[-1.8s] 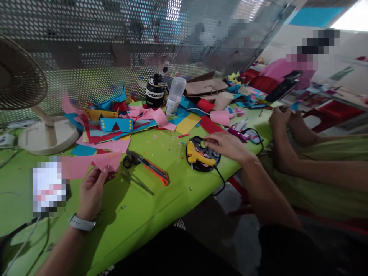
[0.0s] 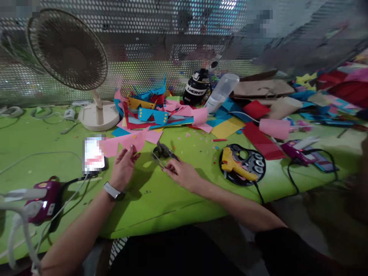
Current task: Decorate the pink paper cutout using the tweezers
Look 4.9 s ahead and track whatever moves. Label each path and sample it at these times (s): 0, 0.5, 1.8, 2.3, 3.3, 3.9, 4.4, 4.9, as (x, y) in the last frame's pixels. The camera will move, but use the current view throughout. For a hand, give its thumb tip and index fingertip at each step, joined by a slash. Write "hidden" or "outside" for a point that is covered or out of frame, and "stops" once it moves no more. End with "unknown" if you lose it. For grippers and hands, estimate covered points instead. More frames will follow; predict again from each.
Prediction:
pink paper glasses cutout: (122, 143) (135, 148) (127, 144) (129, 143) (129, 144) (130, 147) stops
metal tweezers: (163, 165) (167, 170) (217, 147) (215, 145) (217, 144) (169, 146) (171, 145) (167, 154)
left hand: (133, 149)/(130, 149) (144, 155)/(143, 155) (137, 148)/(135, 149) (139, 149)/(137, 150) (140, 149)/(137, 150) (142, 153)/(143, 155) (142, 154)/(144, 155) (145, 155)/(145, 154)
right hand: (162, 171)/(166, 171) (160, 171)/(162, 170) (209, 148)/(205, 146) (207, 146)/(205, 144) (209, 143)/(206, 144) (163, 147)/(162, 148) (165, 147)/(164, 147) (163, 157)/(157, 155)

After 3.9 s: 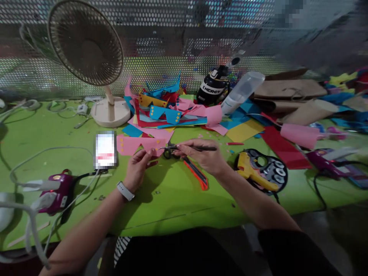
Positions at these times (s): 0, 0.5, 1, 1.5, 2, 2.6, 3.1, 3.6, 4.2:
metal tweezers: (189, 148) (191, 147) (187, 156) (186, 152) (186, 150) (190, 149) (190, 150) stops
right hand: (179, 147)/(176, 148) (181, 148)/(178, 147) (177, 158)/(171, 155) (178, 154)/(174, 151) (178, 149)/(179, 148) (182, 147)/(183, 146) (182, 148)/(184, 147) (181, 147)/(182, 146) (180, 150)/(181, 148)

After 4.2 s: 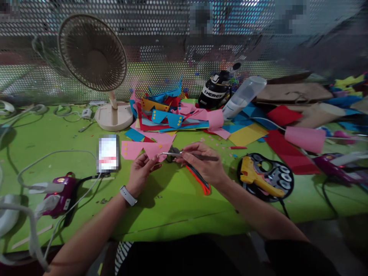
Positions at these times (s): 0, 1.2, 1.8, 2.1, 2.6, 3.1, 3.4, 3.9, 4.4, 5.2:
pink paper glasses cutout: (144, 148) (143, 149) (143, 150) (143, 151) (142, 150) (150, 154) (150, 156) (150, 156) (139, 154) (140, 154)
metal tweezers: (190, 156) (189, 156) (189, 155) (189, 157) (195, 159) (185, 154) (184, 156) (184, 157) (187, 165) (188, 162)
left hand: (159, 158)/(156, 158) (159, 159)/(154, 156) (158, 159)/(155, 158) (158, 159)/(153, 161) (158, 158)/(155, 159) (169, 167)/(167, 162) (169, 169)/(167, 163) (167, 165)/(165, 163) (152, 155)/(153, 155) (153, 155)/(154, 156)
right hand: (182, 154)/(183, 152) (182, 155)/(183, 152) (182, 153)/(185, 151) (181, 155)/(184, 153) (187, 154)/(189, 152) (172, 162)/(170, 153) (172, 163)/(170, 157) (175, 161)/(170, 152) (181, 162)/(176, 159) (186, 160)/(181, 160)

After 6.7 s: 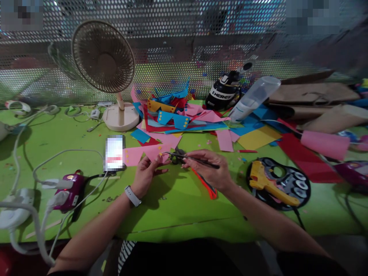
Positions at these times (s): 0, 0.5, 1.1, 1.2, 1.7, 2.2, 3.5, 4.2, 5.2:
pink paper glasses cutout: (146, 154) (146, 154) (145, 155) (145, 154) (145, 153) (146, 152) (154, 160) (157, 158) (158, 160)
left hand: (163, 157)/(161, 159) (162, 158)/(160, 158) (157, 156)/(158, 156) (158, 156)/(159, 157) (160, 158)/(161, 160) (159, 156)/(160, 158) (175, 173)/(173, 171) (175, 174)/(174, 168) (175, 172)/(173, 168)
right hand: (186, 163)/(185, 157) (185, 163)/(184, 159) (186, 166)/(184, 161) (185, 165)/(184, 161) (184, 165)/(182, 162) (189, 156)/(190, 153) (177, 167)/(173, 164) (178, 166)/(175, 162) (179, 166)/(175, 162)

